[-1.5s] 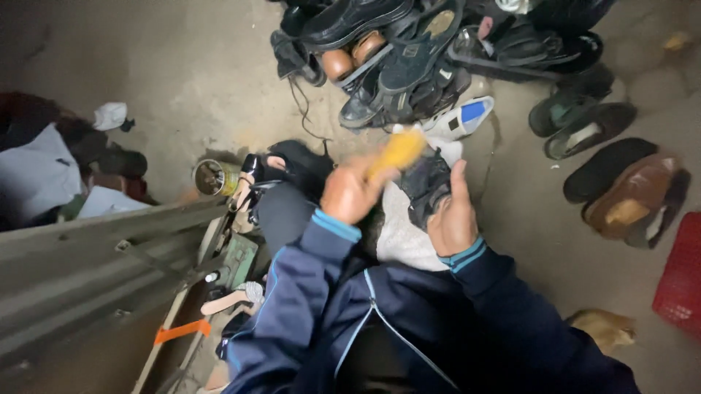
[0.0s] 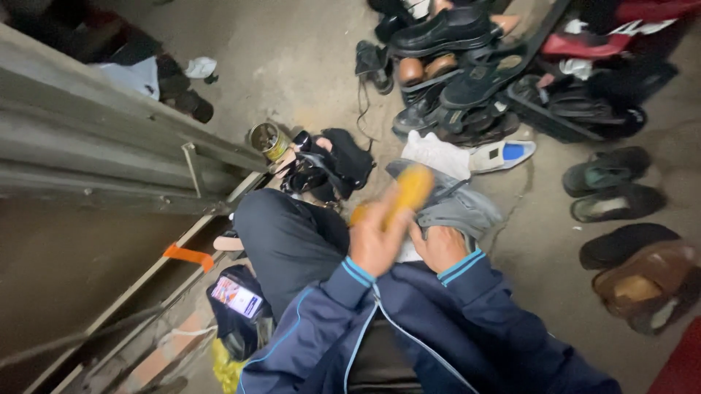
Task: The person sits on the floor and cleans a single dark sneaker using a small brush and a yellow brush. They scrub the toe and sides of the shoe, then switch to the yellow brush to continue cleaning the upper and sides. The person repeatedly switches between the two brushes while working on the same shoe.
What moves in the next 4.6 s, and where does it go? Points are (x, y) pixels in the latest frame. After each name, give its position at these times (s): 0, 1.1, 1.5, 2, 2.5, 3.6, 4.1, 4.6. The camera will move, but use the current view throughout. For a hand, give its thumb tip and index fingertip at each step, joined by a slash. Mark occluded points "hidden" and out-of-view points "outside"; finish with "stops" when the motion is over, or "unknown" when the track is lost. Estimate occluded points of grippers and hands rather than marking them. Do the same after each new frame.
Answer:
yellow wooden shoe brush: (405, 194) (278, 207) (270, 212) (268, 208) (267, 209) stops
dark sneaker: (453, 206) (458, 191) (450, 182) (450, 173) (442, 173) (447, 175) (459, 167) (459, 157)
rubber mallet with wooden handle: hidden hidden (324, 247) (324, 247) (324, 247) (330, 252) (334, 256) (288, 216)
left hand: (409, 213)/(397, 188) (288, 224)/(286, 220) (285, 228)/(283, 234) (286, 226)/(292, 234) (289, 217)/(285, 223) (330, 270)/(328, 262) (328, 273)/(329, 277) (296, 238)/(296, 251)
right hand: (403, 211)/(421, 218) (430, 211)/(444, 198) (425, 207)/(438, 189) (431, 205)/(452, 184) (426, 201)/(444, 183) (427, 202)/(447, 182) (443, 190)/(459, 192) (469, 186)/(457, 173)

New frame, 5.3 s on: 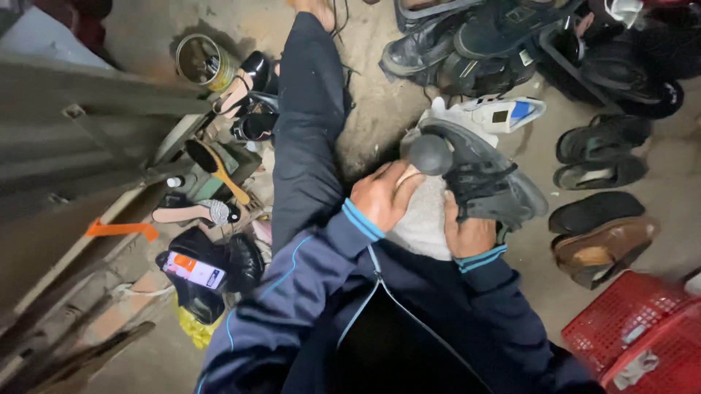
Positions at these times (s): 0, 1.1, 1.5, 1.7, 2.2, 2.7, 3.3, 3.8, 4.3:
dark sneaker: (484, 175) (486, 176) (484, 177) (487, 184) (482, 176) (488, 178) (479, 170) (480, 166) (461, 166)
rubber mallet with wooden handle: (425, 159) (395, 103) (427, 120) (438, 132) (457, 130) (448, 139) (445, 134) (452, 156) (434, 150)
left hand: (421, 175)/(416, 164) (393, 134)/(393, 129) (419, 155)/(408, 128) (423, 159)/(409, 130) (442, 166)/(425, 124) (432, 167)/(420, 129) (435, 160)/(422, 133) (433, 178)/(431, 143) (420, 174)/(411, 147)
right hand: (446, 191)/(458, 174) (455, 200)/(464, 176) (447, 196)/(457, 176) (443, 199)/(458, 174) (432, 191)/(441, 164) (420, 190)/(441, 159) (430, 211)/(453, 186) (475, 171)/(473, 194) (458, 174)/(454, 204)

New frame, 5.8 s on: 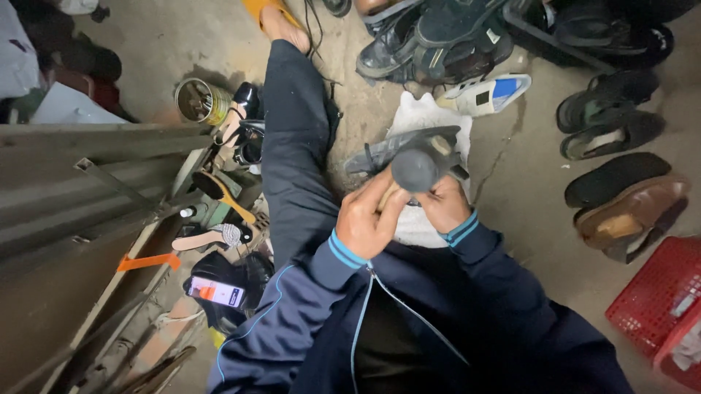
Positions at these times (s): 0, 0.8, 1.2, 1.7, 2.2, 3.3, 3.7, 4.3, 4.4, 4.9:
dark sneaker: (403, 151) (427, 153) (438, 143) (425, 152) (425, 142) (454, 133) (449, 130) (456, 126) (451, 124) (438, 139)
rubber mallet with wooden handle: (416, 171) (389, 156) (376, 172) (362, 189) (347, 194) (387, 164) (391, 162) (399, 167) (394, 162) (393, 147)
left hand: (403, 187)/(403, 155) (378, 182)/(377, 159) (358, 207)/(368, 207) (345, 218)/(356, 199) (332, 222)/(344, 206) (375, 189)/(377, 198) (378, 187)/(382, 175) (388, 194)/(390, 178) (386, 189)/(387, 173) (382, 175)/(385, 170)
right hand: (405, 175)/(399, 173) (409, 170)/(410, 181) (407, 162)/(416, 165) (400, 177)/(409, 171) (412, 195)/(418, 184) (400, 187)/(425, 206) (399, 193)/(423, 202) (438, 156)/(436, 163) (431, 150)/(425, 156) (432, 170)/(434, 194)

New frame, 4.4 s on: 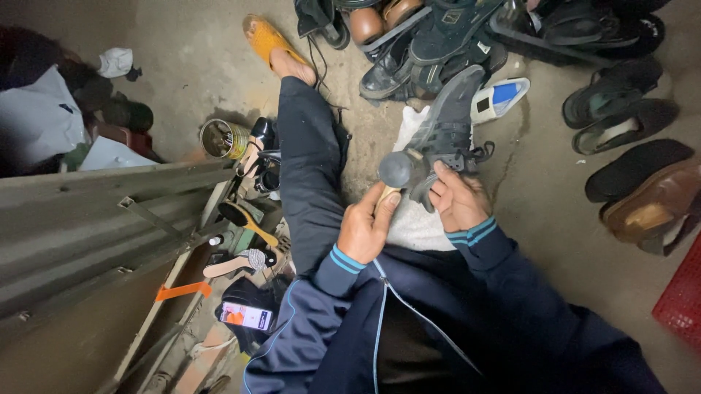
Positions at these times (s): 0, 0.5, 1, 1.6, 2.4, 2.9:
dark sneaker: (447, 131) (439, 147) (436, 144) (439, 150) (449, 159) (600, 251)
rubber mallet with wooden handle: (398, 172) (395, 158) (389, 146) (401, 131) (371, 172) (308, 211)
left hand: (393, 198)/(392, 184) (387, 185)/(390, 181) (382, 174)/(380, 152) (394, 157)/(393, 141) (369, 198)/(370, 202) (311, 229)/(320, 226)
right hand: (431, 157)/(426, 164) (437, 176)/(441, 200) (440, 170)/(453, 200) (439, 173)/(453, 200) (461, 185)/(471, 218) (629, 273)/(599, 298)

